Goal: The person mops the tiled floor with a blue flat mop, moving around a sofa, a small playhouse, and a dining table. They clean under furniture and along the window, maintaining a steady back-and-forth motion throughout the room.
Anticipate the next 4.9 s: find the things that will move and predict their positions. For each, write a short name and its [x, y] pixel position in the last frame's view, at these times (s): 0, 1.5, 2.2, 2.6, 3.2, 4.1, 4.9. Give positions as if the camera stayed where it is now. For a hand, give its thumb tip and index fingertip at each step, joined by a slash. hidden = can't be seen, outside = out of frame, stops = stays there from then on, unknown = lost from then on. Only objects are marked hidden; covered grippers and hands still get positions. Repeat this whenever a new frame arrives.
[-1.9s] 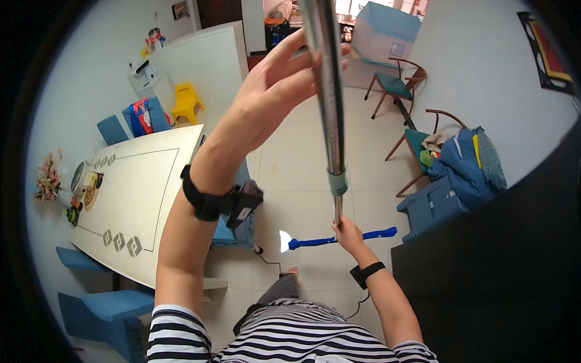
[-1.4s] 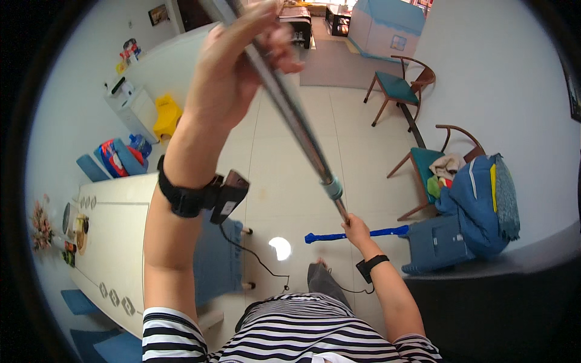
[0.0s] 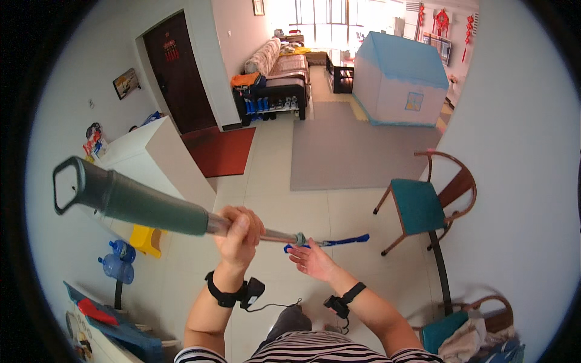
blue flat mop with metal pole: [299, 240] [326, 122] [364, 114] [377, 113] [369, 96] [383, 108] [379, 94]
left hand: [243, 216]/[241, 227] [298, 92]/[296, 87] [340, 93]/[341, 91] [354, 93]/[356, 91] [353, 76]/[352, 75] [368, 81]/[369, 80] [365, 66]/[367, 66]
right hand: [307, 239]/[291, 247] [327, 146]/[324, 148] [356, 132]/[353, 132] [373, 132]/[369, 131] [361, 109]/[359, 110] [375, 124]/[374, 124] [375, 104]/[374, 104]

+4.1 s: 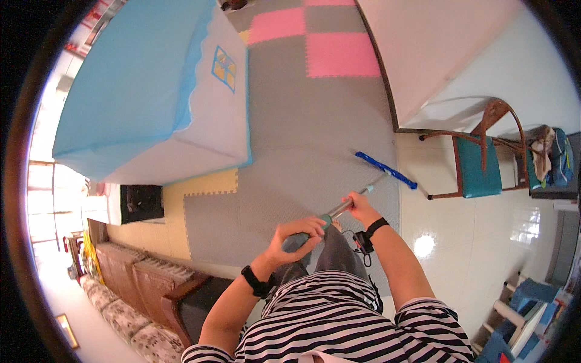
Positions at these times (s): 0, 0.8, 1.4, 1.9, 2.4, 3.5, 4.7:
blue flat mop with metal pole: [367, 189] [295, 182] [378, 210] [386, 285] [385, 277] [358, 290] [252, 240]
left hand: [317, 239]/[317, 239] [206, 227]/[204, 223] [300, 233]/[306, 228] [341, 285]/[348, 283] [341, 277]/[345, 275] [308, 290]/[314, 289] [161, 256]/[162, 255]
right hand: [348, 195]/[349, 197] [278, 178]/[276, 182] [349, 192]/[344, 193] [365, 260]/[363, 259] [364, 254]/[362, 253] [344, 269]/[342, 268] [252, 217]/[248, 217]

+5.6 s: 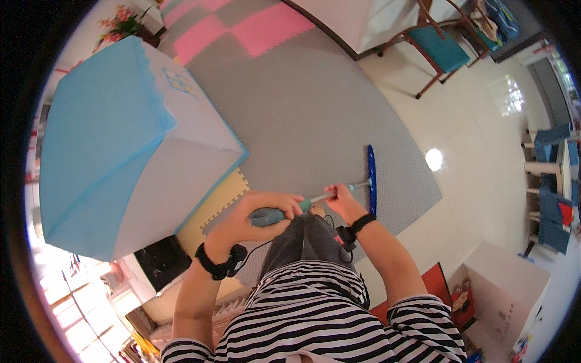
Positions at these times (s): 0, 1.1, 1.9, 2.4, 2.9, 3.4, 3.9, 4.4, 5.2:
blue flat mop with metal pole: [349, 188] [200, 269] [164, 334] [160, 336] [159, 348] [150, 349] [144, 341] [142, 341] [147, 345]
left hand: [286, 225]/[285, 220] [172, 319]/[168, 318] outside [148, 359]/[149, 360] outside outside [138, 356]/[139, 357] [138, 357]/[140, 360] outside
right hand: [332, 187]/[332, 186] [219, 250]/[222, 254] [183, 316]/[182, 315] [178, 322]/[179, 324] [175, 334]/[175, 335] [166, 340]/[166, 339] [159, 332]/[158, 331] [155, 331]/[154, 332] [161, 336]/[161, 337]

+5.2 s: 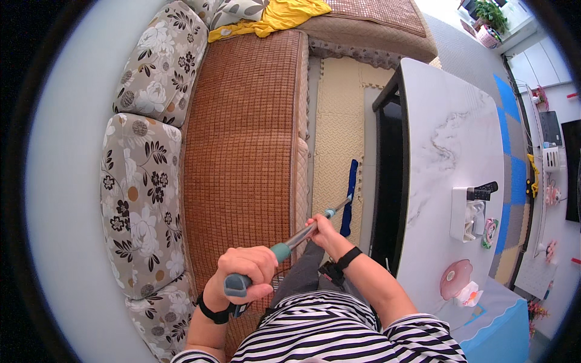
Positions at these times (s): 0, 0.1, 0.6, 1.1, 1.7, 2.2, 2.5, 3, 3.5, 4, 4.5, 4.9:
blue flat mop with metal pole: [328, 214] [322, 204] [307, 157] [310, 215] [346, 134] [365, 68] [363, 65] [356, 77] [345, 49] [331, 51] [358, 38] [328, 29]
left hand: [275, 288]/[257, 288] [268, 281]/[251, 283] [295, 254]/[279, 256] [255, 296]/[236, 295] [329, 223]/[312, 225] [377, 91]/[368, 85] [375, 62]/[365, 58] [350, 32]/[331, 33] [342, 32]/[334, 32] [330, 4]/[314, 3] [349, 9]/[340, 8] outside
right hand: [313, 214]/[312, 217] [308, 205]/[308, 208] [299, 162]/[297, 165] [298, 216]/[297, 219] [332, 145]/[333, 147] [349, 90]/[350, 92] [344, 92]/[344, 93] [330, 112]/[326, 114] [326, 79]/[325, 81] [309, 88]/[306, 92] [343, 65]/[344, 65] [310, 62]/[311, 62]

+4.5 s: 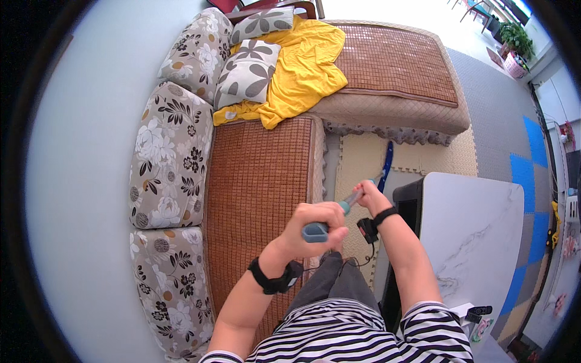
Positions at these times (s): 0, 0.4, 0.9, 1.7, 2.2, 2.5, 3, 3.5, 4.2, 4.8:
blue flat mop with metal pole: [370, 185] [331, 183] [374, 144] [421, 114] [432, 124] [395, 105] [421, 115] [442, 128] [430, 119] [446, 121]
left hand: [345, 231]/[332, 235] [316, 251]/[299, 257] [385, 202]/[375, 184] [413, 125]/[417, 118] [410, 127]/[418, 118] [381, 102]/[384, 98] [414, 115]/[421, 105] [420, 114]/[426, 110] [433, 85]/[429, 84] [424, 81]/[424, 78]
right hand: [357, 183]/[358, 184] [319, 188]/[320, 189] [345, 158]/[347, 161] [390, 134]/[394, 141] [410, 145]/[414, 149] [365, 127]/[370, 132] [387, 134]/[392, 140] [412, 143]/[415, 147] [387, 134]/[391, 138] [416, 135]/[418, 137]

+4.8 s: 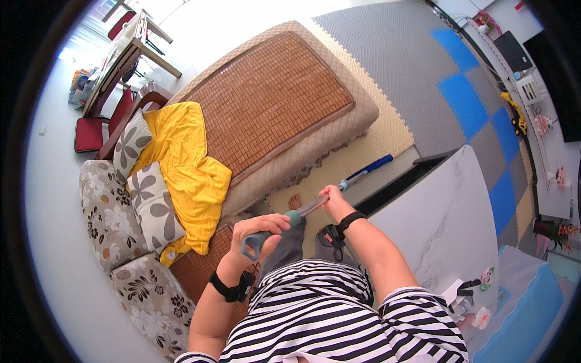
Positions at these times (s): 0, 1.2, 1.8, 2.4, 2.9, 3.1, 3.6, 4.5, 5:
blue flat mop with metal pole: [342, 185] [408, 111] [399, 74] [418, 85] [399, 54] [411, 44] [420, 46] [420, 26] [398, 13]
left hand: [281, 238]/[279, 234] [399, 96]/[398, 94] [415, 42]/[410, 44] [434, 83]/[430, 74] [440, 46]/[433, 38] [447, 38]/[441, 29] [441, 24]/[440, 24] [461, 22]/[457, 17] outside
right hand: [323, 186]/[327, 189] [386, 130]/[387, 131] [365, 102]/[365, 102] [398, 109]/[399, 112] [374, 83]/[375, 84] [383, 71]/[385, 72] [392, 72]/[391, 75] [394, 51]/[396, 52] [379, 37]/[380, 37]

